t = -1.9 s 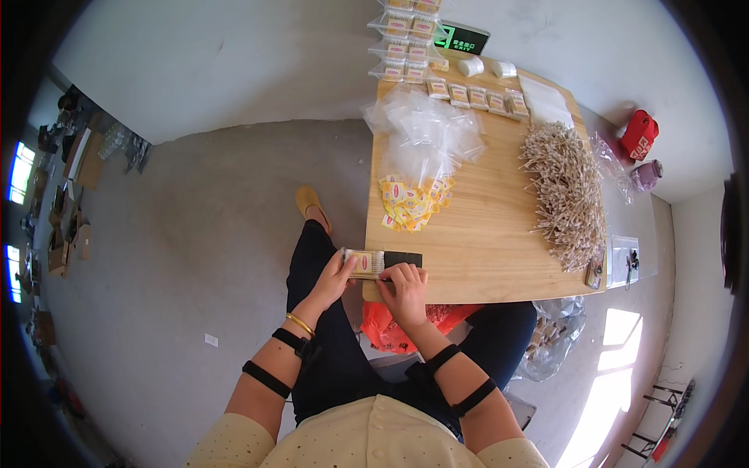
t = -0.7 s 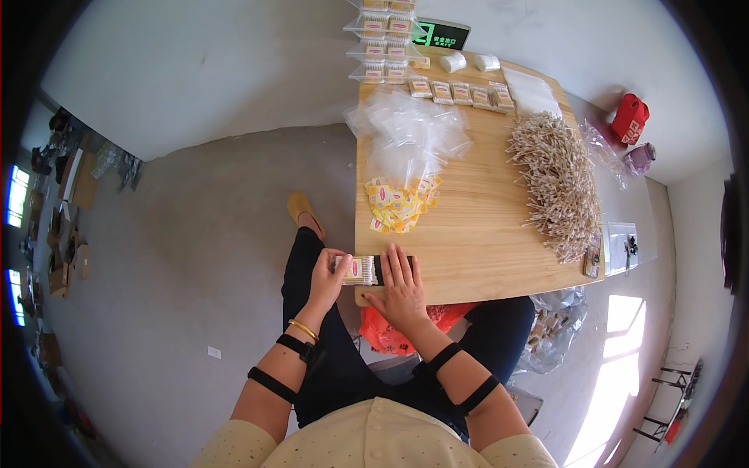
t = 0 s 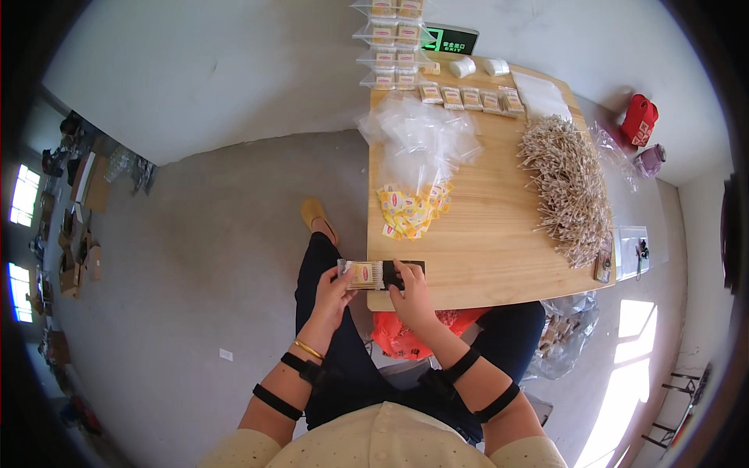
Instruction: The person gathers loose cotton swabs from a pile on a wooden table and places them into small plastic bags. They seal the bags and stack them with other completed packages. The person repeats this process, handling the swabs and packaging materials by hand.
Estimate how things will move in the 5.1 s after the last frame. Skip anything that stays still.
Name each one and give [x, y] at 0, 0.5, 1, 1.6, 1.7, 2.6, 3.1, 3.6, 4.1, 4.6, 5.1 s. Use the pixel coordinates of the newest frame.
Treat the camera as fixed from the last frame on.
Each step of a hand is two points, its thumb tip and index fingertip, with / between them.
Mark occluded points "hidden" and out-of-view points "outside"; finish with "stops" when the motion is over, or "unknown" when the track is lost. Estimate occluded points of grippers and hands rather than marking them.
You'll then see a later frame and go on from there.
small plastic bag of cotton swabs: [364, 275] [349, 275] [349, 274] [307, 272] [300, 273] [442, 343] [457, 340] [437, 306] [431, 290] [418, 278] [416, 278]
left hand: [351, 268]/[346, 267] [358, 272]/[356, 266] [356, 272]/[353, 266] [308, 271]/[312, 264] [300, 274]/[305, 264] [451, 350]/[461, 312] [467, 356]/[469, 307] [438, 313]/[432, 297] [422, 275]/[418, 274] [417, 272]/[407, 273] [406, 271]/[395, 270]
right hand: [387, 289]/[395, 261] [367, 285]/[363, 264] [378, 290]/[368, 276] [333, 287]/[327, 278] [323, 288]/[326, 281] [475, 352]/[480, 343] [475, 343]/[476, 327] [456, 299]/[454, 290] [450, 276]/[454, 273] [424, 272]/[439, 277] [444, 273]/[452, 277]

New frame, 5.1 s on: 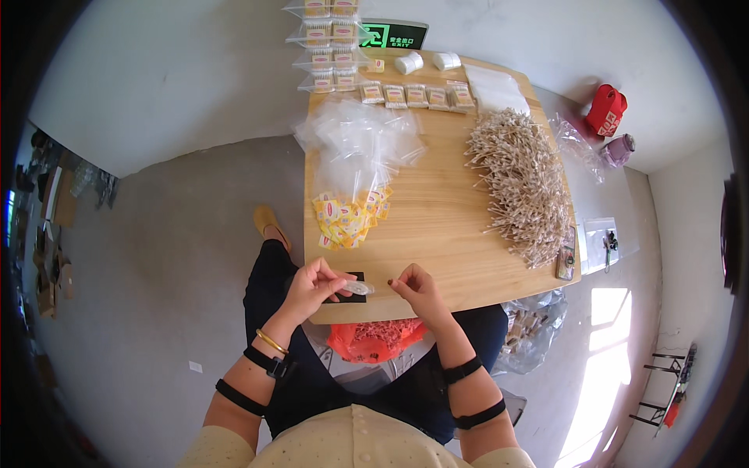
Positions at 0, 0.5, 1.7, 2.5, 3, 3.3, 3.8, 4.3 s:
small plastic bag of cotton swabs: [356, 288] [359, 299] [367, 318] [415, 275] [421, 266] [378, 296] [408, 410] outside
left hand: [346, 281]/[334, 281] [373, 313]/[366, 295] [342, 291]/[372, 306] [339, 302]/[349, 304] [357, 301]/[363, 293] [363, 308]/[357, 265] [404, 432]/[424, 440] [390, 461]/outside
right hand: [386, 281]/[396, 284] [368, 301]/[376, 297] [384, 310]/[392, 325] [422, 257]/[431, 269] [431, 249]/[435, 261] [408, 310]/[395, 306] [395, 386]/[388, 373] outside

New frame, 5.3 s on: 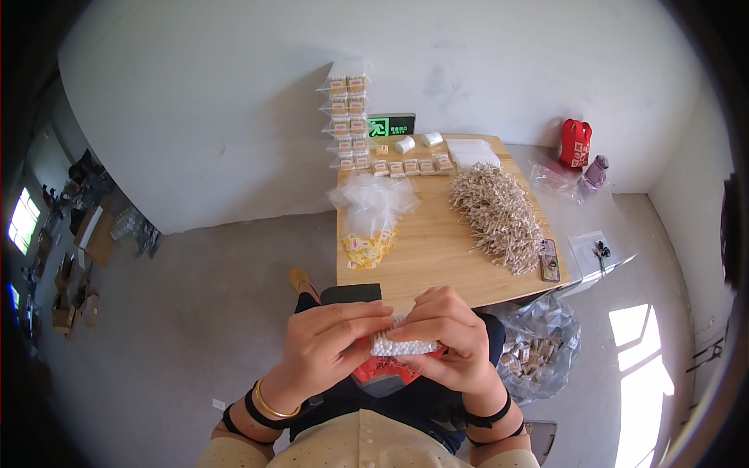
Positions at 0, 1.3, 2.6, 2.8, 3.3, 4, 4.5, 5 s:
small plastic bag of cotton swabs: [401, 340] [356, 280] [361, 284] [360, 284] [360, 286] [381, 328] [377, 330] [367, 304]
left hand: [381, 337]/[386, 322] [338, 288]/[340, 255] [343, 294]/[345, 259] [341, 293]/[344, 259] [344, 295]/[345, 258] [376, 337]/[370, 303] [371, 336]/[363, 320] [360, 307]/[354, 291]
right hand: [395, 356]/[393, 333] [368, 320]/[373, 291] [370, 323]/[376, 286] [373, 321]/[376, 288] [375, 317]/[378, 287] [376, 325]/[375, 312] [381, 324]/[375, 312] [397, 282]/[394, 298]

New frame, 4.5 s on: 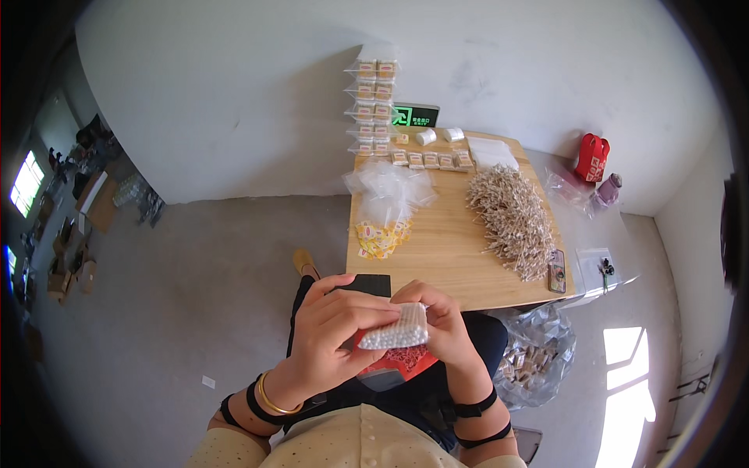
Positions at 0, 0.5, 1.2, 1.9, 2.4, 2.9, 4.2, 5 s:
small plastic bag of cotton swabs: [397, 328] [386, 299] [368, 304] [373, 283] [387, 271] [416, 287] [392, 361] [392, 298]
left hand: [393, 334]/[388, 317] [379, 301]/[373, 284] [371, 294]/[368, 294] [371, 277]/[363, 254] [386, 290]/[370, 248] [407, 326]/[393, 257] [402, 368]/[410, 353] [383, 320]/[392, 316]
right hand: [398, 320]/[393, 308] [419, 278]/[413, 295] [399, 275]/[403, 293] [400, 273]/[399, 291] [424, 268]/[408, 277] [440, 269]/[408, 269] [380, 310]/[381, 333] [406, 270]/[396, 296]

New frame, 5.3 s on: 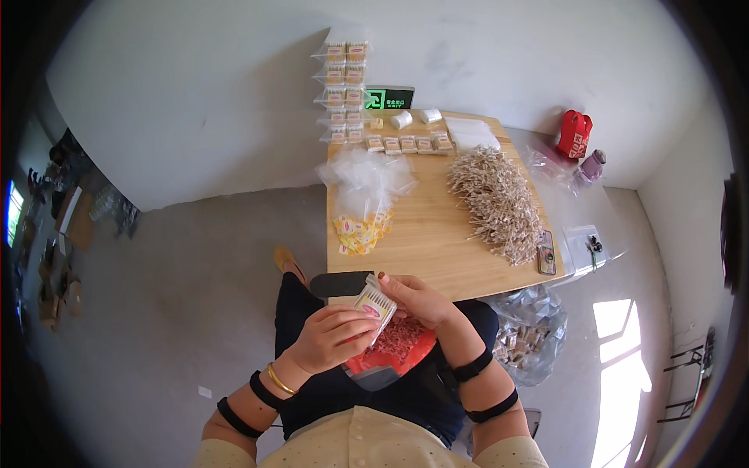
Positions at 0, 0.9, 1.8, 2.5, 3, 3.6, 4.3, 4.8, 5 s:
small plastic bag of cotton swabs: [373, 309] [379, 293] [412, 284] [397, 293] [393, 288] [393, 298] [391, 298] [400, 294] [398, 295]
left hand: [369, 336]/[374, 336] [364, 331]/[365, 317] [377, 295]/[371, 276] [392, 292]/[390, 288] [389, 281]/[389, 281] [385, 290]/[388, 290] [385, 292]/[386, 284] [390, 299]/[396, 273] [392, 303]/[399, 268]
right hand: [380, 275]/[374, 301] [387, 267]/[387, 281] [411, 276]/[419, 278] [396, 291]/[406, 292] [401, 283]/[406, 283] [401, 298]/[404, 297] [400, 299]/[400, 295] stops

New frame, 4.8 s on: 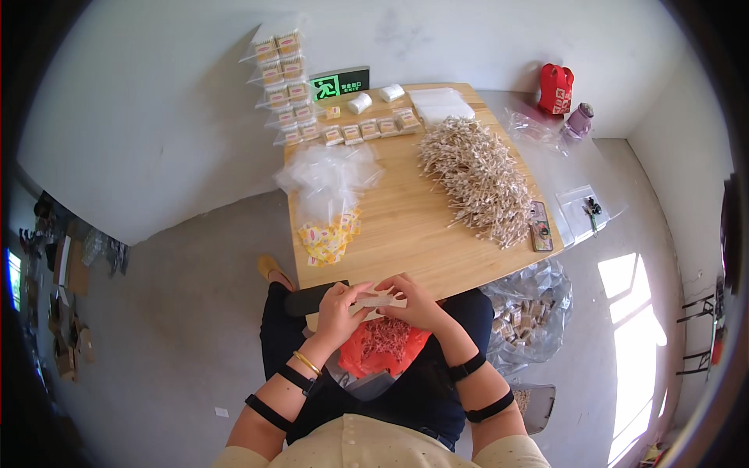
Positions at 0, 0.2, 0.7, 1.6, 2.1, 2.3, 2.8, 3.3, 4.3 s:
small plastic bag of cotton swabs: [378, 302] [373, 306] [376, 308] [394, 273] [356, 307] [369, 303] [354, 315] [350, 271] [413, 121]
left hand: [369, 308]/[370, 280] [370, 314]/[370, 278] [370, 323]/[372, 280] [357, 326]/[351, 302] [362, 323]/[349, 291] [362, 334]/[336, 288] [360, 323]/[343, 286] [353, 275]/[338, 262] [368, 300]/[362, 293]
right hand: [381, 304]/[382, 294] [378, 312]/[377, 300] [377, 319]/[377, 304] [393, 278]/[401, 271] [371, 309]/[361, 291] [383, 303]/[366, 284] [364, 312]/[357, 299] [361, 289]/[357, 287] [410, 126]/[414, 133]

